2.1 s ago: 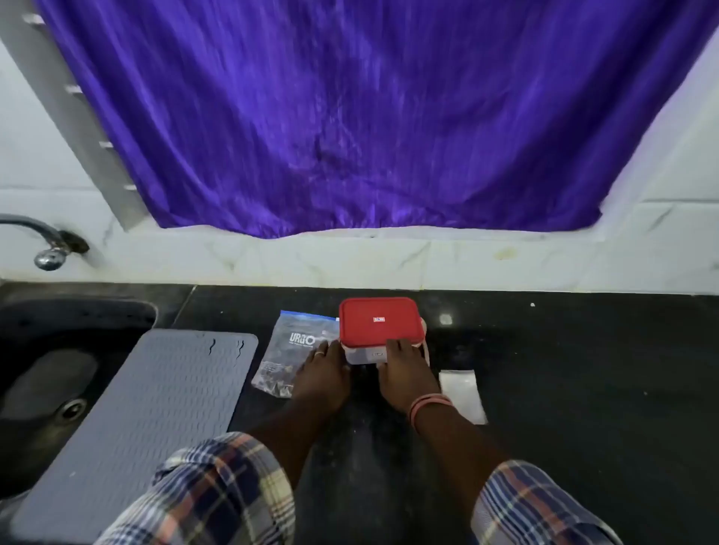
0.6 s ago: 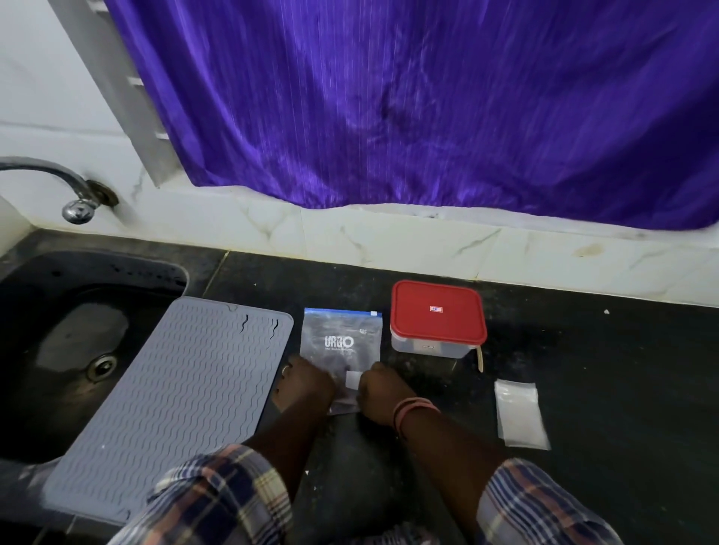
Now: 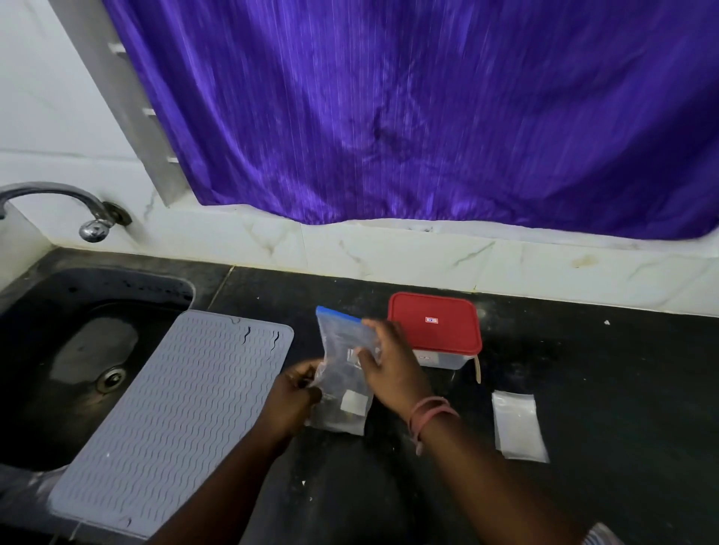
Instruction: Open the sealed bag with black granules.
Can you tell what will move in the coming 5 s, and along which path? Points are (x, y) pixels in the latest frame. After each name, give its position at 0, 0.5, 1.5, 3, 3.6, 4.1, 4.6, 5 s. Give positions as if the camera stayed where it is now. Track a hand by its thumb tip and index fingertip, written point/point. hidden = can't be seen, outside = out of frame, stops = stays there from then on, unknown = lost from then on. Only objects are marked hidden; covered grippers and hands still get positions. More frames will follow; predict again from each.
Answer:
clear zip bag with blue seal and black granules: (343, 373) (356, 363) (375, 376) (397, 392) (396, 398) (400, 398) (403, 400) (408, 392)
left hand: (317, 397)/(335, 372) (316, 373)/(329, 371) (395, 332)/(397, 332) (360, 358)/(362, 352) (398, 343)/(388, 371) (366, 372)/(371, 366) (367, 372)/(382, 337) (372, 378)/(390, 350)
right hand: (361, 350)/(361, 322) (384, 334)/(391, 330) (401, 336)/(398, 329) (443, 368)/(441, 360) (409, 359)/(407, 358) (431, 370)/(423, 359) (432, 365)/(412, 349) (417, 366)/(423, 342)

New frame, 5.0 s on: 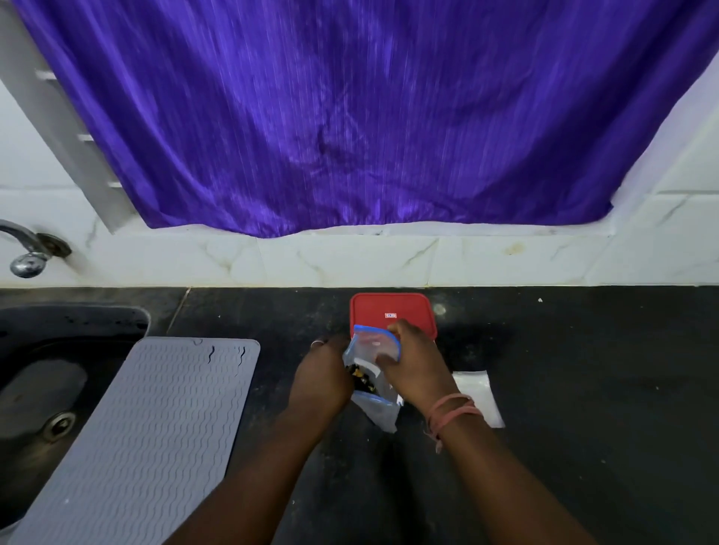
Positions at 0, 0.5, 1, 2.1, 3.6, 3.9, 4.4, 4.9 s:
clear zip bag with blue seal and black granules: (374, 380) (374, 377) (373, 379) (352, 380) (344, 384) (350, 382) (354, 389) (342, 373)
left hand: (339, 371)/(353, 344) (341, 372)/(346, 349) (336, 354)/(353, 323) (329, 375)/(336, 366) (327, 345)/(331, 362) (333, 347)/(341, 365) (354, 373)/(354, 386) (336, 377)/(346, 386)
right hand: (380, 355)/(382, 332) (397, 349)/(386, 328) (395, 367)/(389, 369) (380, 368)/(380, 365) (350, 362)/(371, 377) (362, 354)/(351, 362) (361, 335)/(354, 356) (350, 372)/(350, 377)

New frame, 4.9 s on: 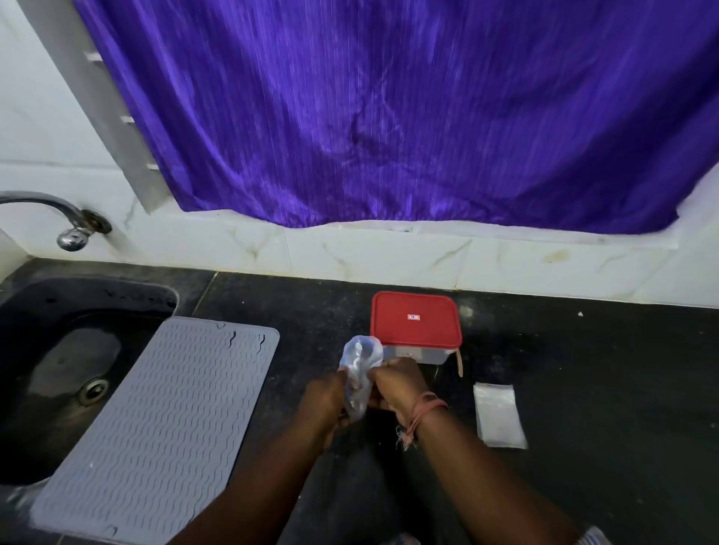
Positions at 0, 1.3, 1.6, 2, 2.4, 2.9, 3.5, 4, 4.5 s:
clear zip bag with blue seal and black granules: (358, 374) (366, 399) (358, 402) (370, 404) (349, 390) (371, 399) (368, 419) (363, 393) (353, 397)
left hand: (351, 379)/(360, 389) (344, 382)/(369, 380) (342, 380)/(363, 392) (344, 377)/(350, 386) (321, 361)/(346, 374) (366, 412)/(345, 377) (373, 404)/(364, 416) (338, 379)/(350, 385) (329, 398)/(329, 384)
right hand: (367, 374)/(366, 379) (378, 381)/(391, 387) (392, 383)/(384, 384) (382, 362)/(380, 377) (351, 399)/(378, 395) (384, 379)/(367, 389) (391, 363)/(359, 387) (363, 383)/(366, 385) (366, 403)/(358, 387)

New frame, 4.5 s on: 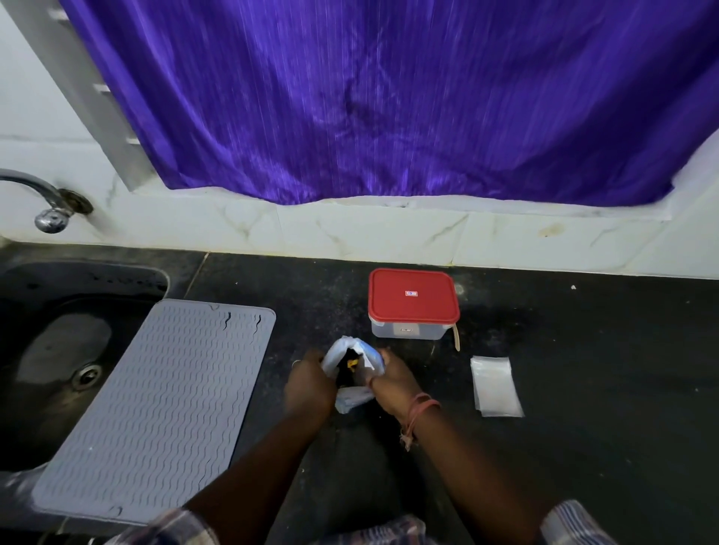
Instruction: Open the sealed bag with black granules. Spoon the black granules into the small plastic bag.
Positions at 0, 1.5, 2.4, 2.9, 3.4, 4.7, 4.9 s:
clear zip bag with blue seal and black granules: (353, 373) (346, 353) stops
small clear plastic bag: (495, 387) (506, 371) (440, 375) (423, 373) (430, 370) (322, 349) (320, 391)
small wooden spoon: (456, 337) (456, 337) (456, 337) (456, 337) (458, 320) (377, 319) (370, 337)
left hand: (329, 374)/(329, 361) (452, 388)/(462, 386) (429, 375)/(430, 374) (412, 363)/(405, 378) (405, 371)/(413, 373) (303, 308)/(302, 332) (335, 350)/(323, 369)
right hand: (367, 378)/(358, 362) (497, 385)/(498, 382) (447, 389)/(437, 377) (427, 371)/(423, 379) (446, 347)/(433, 343) (394, 322)/(389, 321) (385, 339)/(377, 330)

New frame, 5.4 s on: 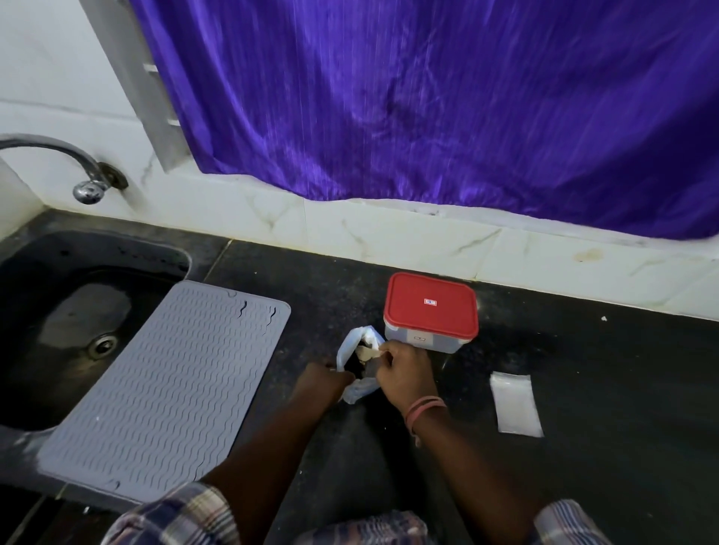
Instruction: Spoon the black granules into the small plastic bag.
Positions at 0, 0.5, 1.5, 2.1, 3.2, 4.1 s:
small clear plastic bag: (332, 398) (337, 403) (327, 385) (331, 393) (332, 391) (348, 400)
small wooden spoon: (372, 354) (373, 361) (383, 364) (374, 370) (361, 367) (392, 361)
left hand: (356, 378)/(346, 376) (351, 374)/(355, 368) (327, 360)/(328, 363) (325, 366)/(322, 372) (336, 362)/(340, 372) (347, 369)/(356, 355)
right hand: (385, 358)/(379, 357) (399, 363)/(384, 371) (413, 371)/(401, 371) (405, 373)/(388, 372) (389, 366)/(376, 369) (406, 370)/(404, 373)

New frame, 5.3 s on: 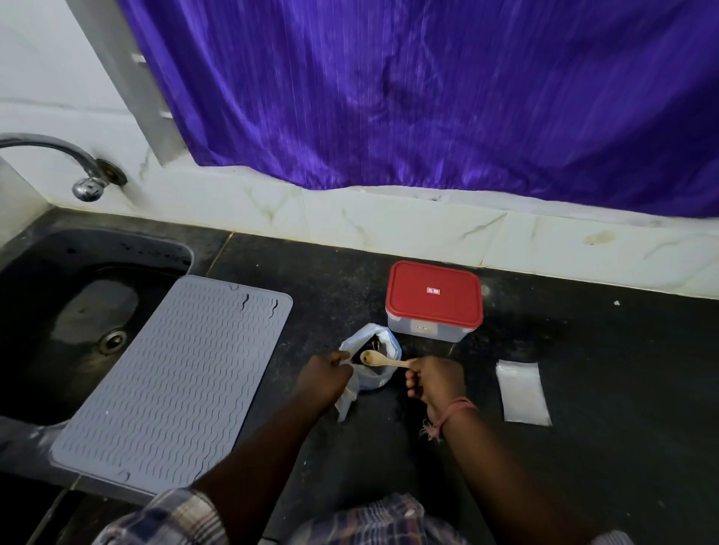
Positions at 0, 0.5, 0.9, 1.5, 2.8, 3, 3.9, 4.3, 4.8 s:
clear zip bag with blue seal and black granules: (372, 355) (368, 358) (366, 359) (366, 359) (362, 353) (361, 353) (353, 367) stops
small clear plastic bag: (347, 397) (344, 393) (334, 386) (336, 375) (337, 383) (337, 384) (339, 370) (324, 365) (342, 342)
small wooden spoon: (384, 361) (380, 357) (362, 360) (372, 342) (375, 356) (378, 357) (343, 351) (374, 352) hidden
left hand: (346, 368)/(348, 353) (338, 367)/(341, 356) (329, 359)/(334, 362) (319, 355)/(329, 353) (333, 369)/(333, 353) (333, 369)/(334, 351) (320, 356)/(328, 352) (319, 343)/(324, 354) (346, 314)/(351, 320)
right hand: (412, 372)/(404, 375) (411, 364)/(399, 366) (398, 358)/(382, 359) (398, 349)/(387, 341) (401, 371)/(392, 373) (404, 368)/(395, 368) (367, 373)/(353, 355) (393, 352)/(382, 358) (356, 328)/(346, 305)

